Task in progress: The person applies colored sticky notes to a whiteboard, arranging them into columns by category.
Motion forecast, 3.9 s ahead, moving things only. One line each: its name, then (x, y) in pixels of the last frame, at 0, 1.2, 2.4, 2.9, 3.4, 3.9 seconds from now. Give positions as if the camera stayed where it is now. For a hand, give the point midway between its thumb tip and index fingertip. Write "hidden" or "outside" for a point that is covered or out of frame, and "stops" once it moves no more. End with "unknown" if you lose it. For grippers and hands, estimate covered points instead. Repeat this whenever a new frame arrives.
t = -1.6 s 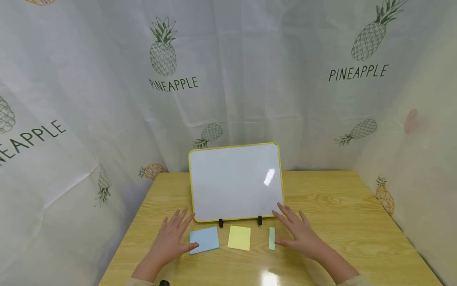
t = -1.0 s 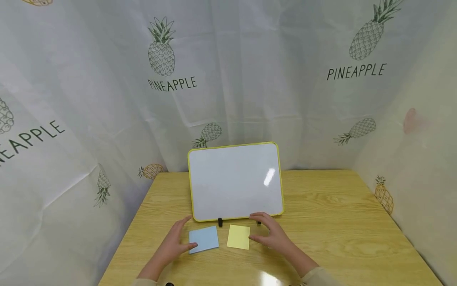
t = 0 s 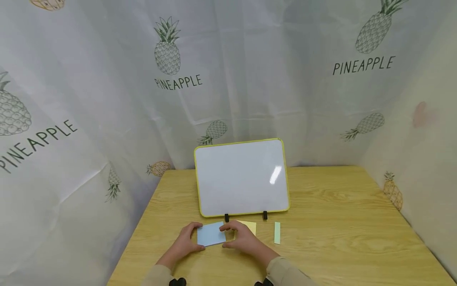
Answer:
blue sticky note: (211, 234) (213, 237) (211, 230) (211, 226) stops
right hand: (221, 242) (224, 248) (220, 232) (220, 226) (220, 224) (220, 223)

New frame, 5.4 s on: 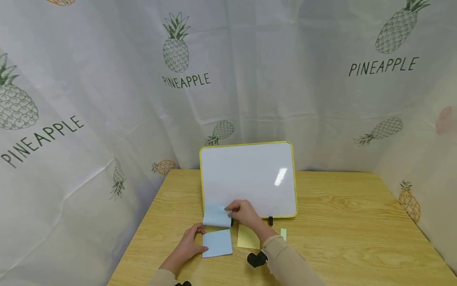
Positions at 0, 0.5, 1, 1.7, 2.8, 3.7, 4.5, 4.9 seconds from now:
blue sticky note: (217, 216) (219, 208) (218, 196) (217, 176) (215, 161) stops
left hand: (207, 240) (204, 226) (204, 197) (207, 181) (204, 167) stops
right hand: (226, 215) (229, 208) (229, 195) (230, 182) (228, 165) (226, 165) stops

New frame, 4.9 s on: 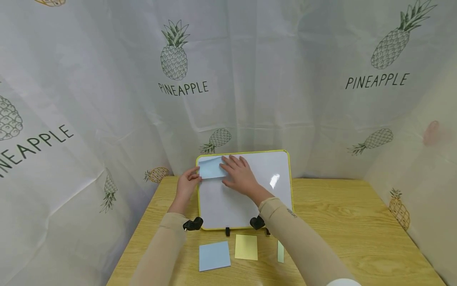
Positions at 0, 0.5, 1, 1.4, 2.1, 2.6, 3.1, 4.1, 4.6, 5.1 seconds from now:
left hand: (200, 173) (199, 174) (194, 175) (187, 181) (182, 191) (189, 202) (195, 217) (205, 256) stops
right hand: (221, 174) (212, 176) (204, 176) (200, 178) (197, 182) (206, 195) (213, 222) (216, 268) stops

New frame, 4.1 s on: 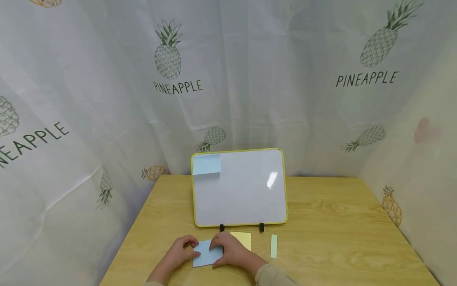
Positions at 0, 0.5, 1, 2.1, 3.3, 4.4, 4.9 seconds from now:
blue sticky note: (206, 253) (206, 253) (206, 253) (207, 247) (207, 238) (208, 232) (208, 231)
right hand: (210, 264) (210, 263) (209, 261) (213, 252) (214, 242) (215, 235) (214, 233)

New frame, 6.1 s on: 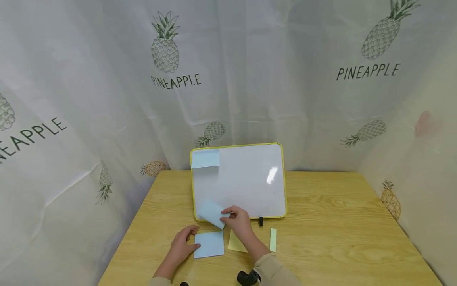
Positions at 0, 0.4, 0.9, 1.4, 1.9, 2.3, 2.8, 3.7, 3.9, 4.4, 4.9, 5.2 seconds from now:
blue sticky note: (212, 214) (213, 213) (210, 206) (208, 195) (208, 185) (207, 182) stops
left hand: (199, 241) (200, 228) (200, 209) (198, 201) (198, 189) (197, 186) (197, 184) (197, 184) (197, 184) (195, 185) (190, 191) (188, 199)
right hand: (221, 220) (226, 216) (225, 208) (221, 200) (218, 188) (217, 185) (217, 184) (219, 182) (217, 182) (210, 184) (203, 184) (200, 185)

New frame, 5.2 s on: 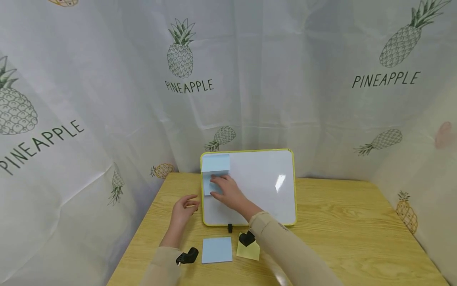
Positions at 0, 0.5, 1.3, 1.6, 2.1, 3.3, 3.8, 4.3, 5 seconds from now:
blue sticky note: hidden hidden hidden hidden (219, 250) (219, 249) (218, 241) (223, 235) (223, 232)
left hand: (197, 202) (193, 207) (201, 220) (209, 235) (214, 256) (213, 253) (212, 252) (212, 248) (214, 253)
right hand: (210, 189) (205, 187) (212, 207) (216, 223) (220, 245) (224, 250) (228, 243) (231, 236) (230, 230)

